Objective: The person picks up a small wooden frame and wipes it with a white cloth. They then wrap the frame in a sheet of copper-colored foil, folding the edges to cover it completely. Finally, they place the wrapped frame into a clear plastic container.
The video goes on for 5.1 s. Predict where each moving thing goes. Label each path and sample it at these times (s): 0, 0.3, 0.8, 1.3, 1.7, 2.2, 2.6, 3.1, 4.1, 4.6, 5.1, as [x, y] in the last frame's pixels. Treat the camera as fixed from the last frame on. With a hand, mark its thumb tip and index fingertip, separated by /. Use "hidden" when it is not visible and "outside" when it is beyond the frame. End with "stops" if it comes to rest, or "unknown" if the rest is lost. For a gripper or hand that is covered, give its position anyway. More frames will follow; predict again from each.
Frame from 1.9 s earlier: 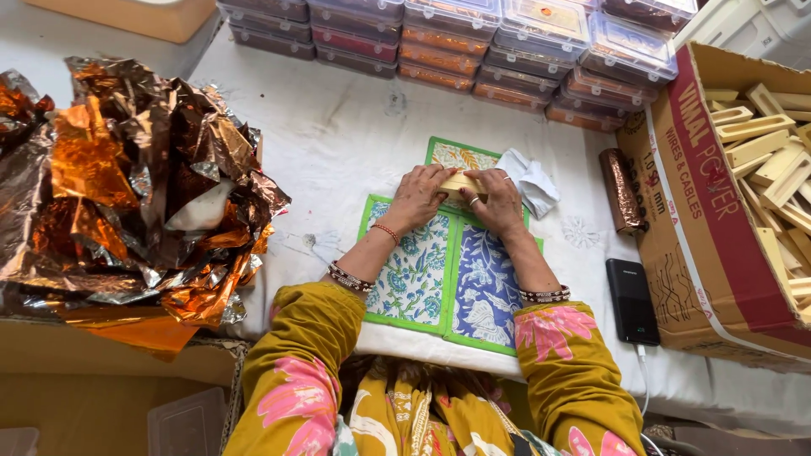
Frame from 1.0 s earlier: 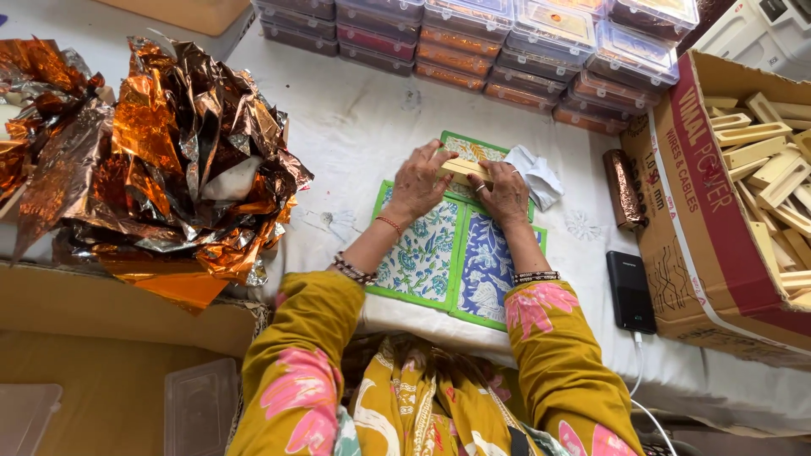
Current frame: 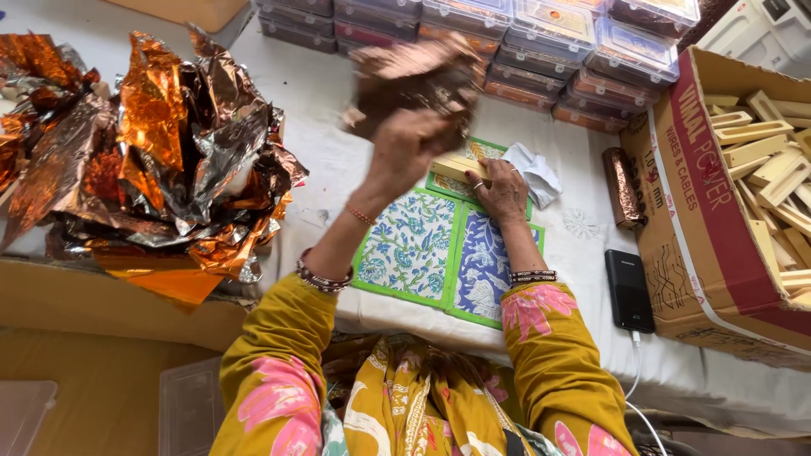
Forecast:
small wooden frame: [459, 168] [467, 171] [482, 176] [498, 180] [498, 180] [498, 180] [498, 180] [497, 180] [497, 179] [491, 171] [484, 174]
copper and silver foil sheet: [416, 86] [495, 152] [453, 149] [453, 170] [458, 182] [478, 177] [478, 177] [472, 173] [454, 159] [438, 139] [434, 136]
left hand: [441, 142]/[446, 124] [462, 150]/[477, 135] [431, 149]/[427, 130] [423, 149]/[434, 132] [429, 153]/[449, 146] [442, 147]/[430, 123] [456, 163]/[432, 121] [442, 170]/[433, 122] [418, 156]/[414, 124] stops
right hand: [466, 174]/[483, 163] [477, 179]/[488, 174] [479, 176]/[486, 159] [532, 152]/[551, 146] [488, 161]/[503, 138] [517, 157]/[517, 159] [524, 160]/[525, 163] [501, 158]/[508, 149] [507, 155]/[499, 162] [507, 156]/[494, 162] [478, 179]/[484, 155]

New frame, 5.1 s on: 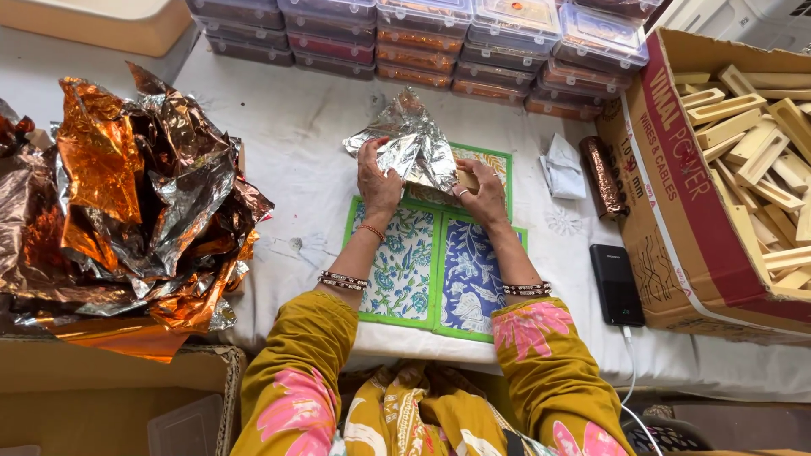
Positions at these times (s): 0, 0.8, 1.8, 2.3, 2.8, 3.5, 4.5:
small wooden frame: [461, 184] [506, 141] [476, 159] [446, 163] [437, 173] [473, 150] [438, 182]
copper and silver foil sheet: [408, 147] [422, 161] [431, 168] [438, 180] [437, 157] [429, 161] [448, 146]
left hand: [389, 172]/[387, 140] [395, 178]/[399, 146] [443, 196]/[445, 178] [409, 153]/[404, 135] [446, 211]/[446, 212] [462, 210]/[461, 182] [422, 177]/[422, 158]
right hand: [457, 186]/[461, 161] [501, 160]/[520, 152] [479, 175]/[496, 162] [456, 176]/[465, 161] [450, 189]/[453, 169] [476, 164]/[493, 154] [448, 198]/[450, 175]

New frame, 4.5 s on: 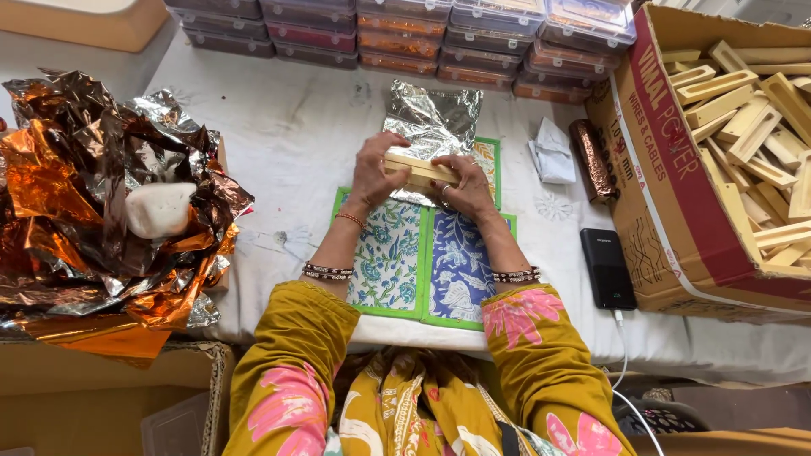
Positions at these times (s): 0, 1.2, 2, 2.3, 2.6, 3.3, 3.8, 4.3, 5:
small wooden frame: [419, 170] [434, 177] [433, 171] [435, 171] [431, 170] [429, 168] [429, 174] [436, 178] [436, 180]
left hand: [406, 165]/[405, 146] [419, 209]/[436, 178] [422, 188]/[424, 181] [422, 186]/[424, 179] [412, 188]/[417, 176] [405, 170]/[408, 160] [405, 159]/[398, 165] [433, 183]/[427, 169] [421, 187]/[429, 169]
right hand: [433, 186]/[434, 163] [454, 155]/[444, 153] [429, 187]/[437, 160] [446, 189]/[440, 162] [430, 193]/[440, 161] [456, 163]/[455, 160] [458, 164]/[460, 167] [459, 167]/[460, 170] [459, 172]/[459, 168]

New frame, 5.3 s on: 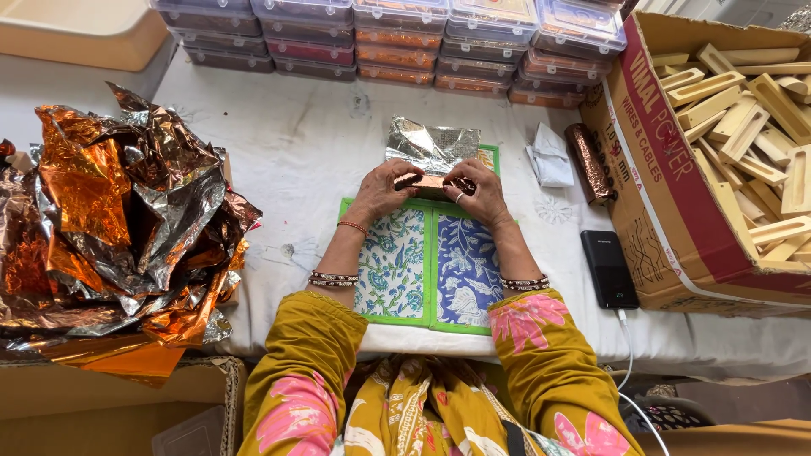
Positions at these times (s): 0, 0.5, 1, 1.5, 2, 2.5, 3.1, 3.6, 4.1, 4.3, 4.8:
copper and silver foil sheet: [433, 155] [432, 157] [434, 157] [431, 157] [430, 163] [432, 166] [432, 174] [434, 179] stops
left hand: [418, 193]/[421, 174] [415, 179]/[414, 175] [418, 181]/[413, 172] [409, 190]/[412, 170] [409, 180]/[404, 172] [417, 181]/[412, 172] [412, 180]/[412, 173] [414, 175]/[413, 169] [413, 188]/[414, 172] [413, 184]/[414, 173] [412, 176]/[411, 169]
right hand: [447, 189]/[449, 180] [453, 184]/[448, 176] [455, 178]/[452, 175] [446, 189]/[448, 173] [452, 178]/[451, 173] [455, 173]/[456, 174] [455, 182]/[455, 173] [457, 177]/[459, 178] [449, 189]/[452, 173] [452, 183]/[451, 174] [455, 172]/[456, 175]

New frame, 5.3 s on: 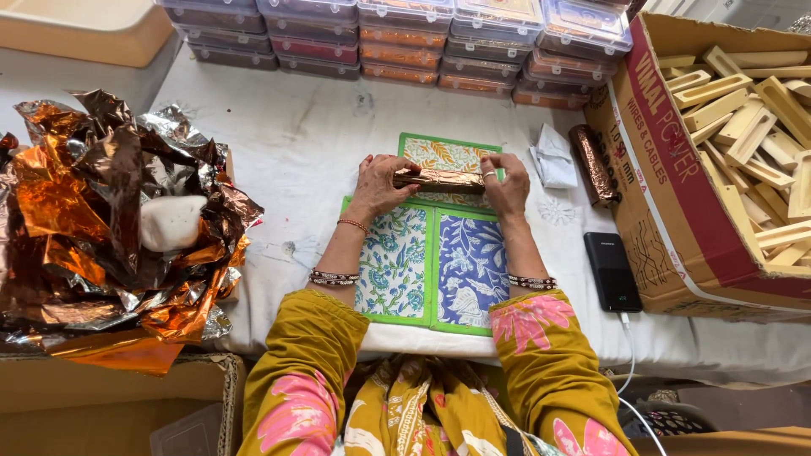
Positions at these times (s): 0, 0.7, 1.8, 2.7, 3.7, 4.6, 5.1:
left hand: [419, 189]/[416, 173] [414, 178]/[413, 174] [416, 188]/[414, 170] [421, 184]/[415, 172] [413, 181]/[414, 170] [414, 183]/[414, 163] [410, 176]/[410, 157]
right hand: [484, 160]/[486, 162] [460, 177]/[462, 173] [457, 187]/[458, 172] [467, 170]/[464, 166] [463, 191]/[458, 171] [458, 180]/[458, 165] [460, 185]/[458, 162]

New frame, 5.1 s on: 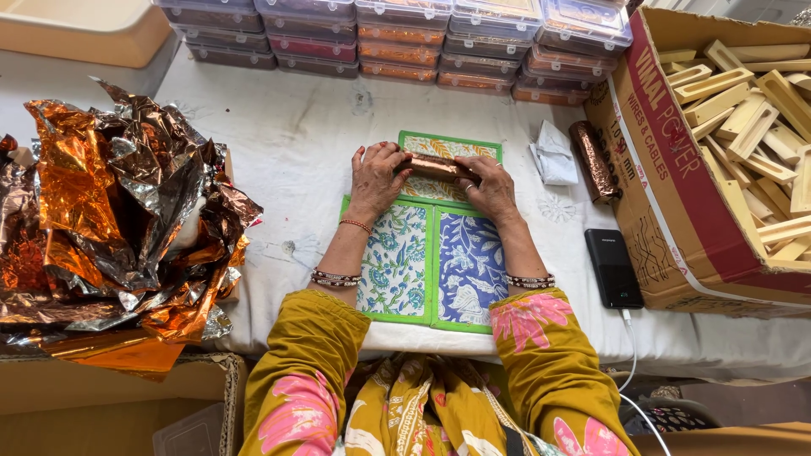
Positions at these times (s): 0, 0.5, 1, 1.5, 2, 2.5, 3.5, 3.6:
small wooden frame: [436, 166] [532, 135] [457, 123] [546, 120] [567, 153] [565, 151] [567, 160] [567, 160]
copper and silver foil sheet: [436, 166] [532, 135] [457, 123] [546, 120] [567, 153] [565, 151] [567, 160] [567, 160]
small white cloth: [553, 156] [559, 143] [533, 149] [517, 159] stops
left hand: [409, 174]/[408, 155] [411, 174]/[413, 160] [412, 179]/[413, 168] [412, 180]/[413, 169] [411, 181]/[412, 169] stops
right hand: [459, 182]/[456, 158] [539, 158]/[553, 151] [479, 152]/[490, 133] [550, 145]/[564, 139] [568, 174]/[582, 173] [571, 179]/[580, 168] [476, 172]/[485, 162] [469, 181]/[481, 161]

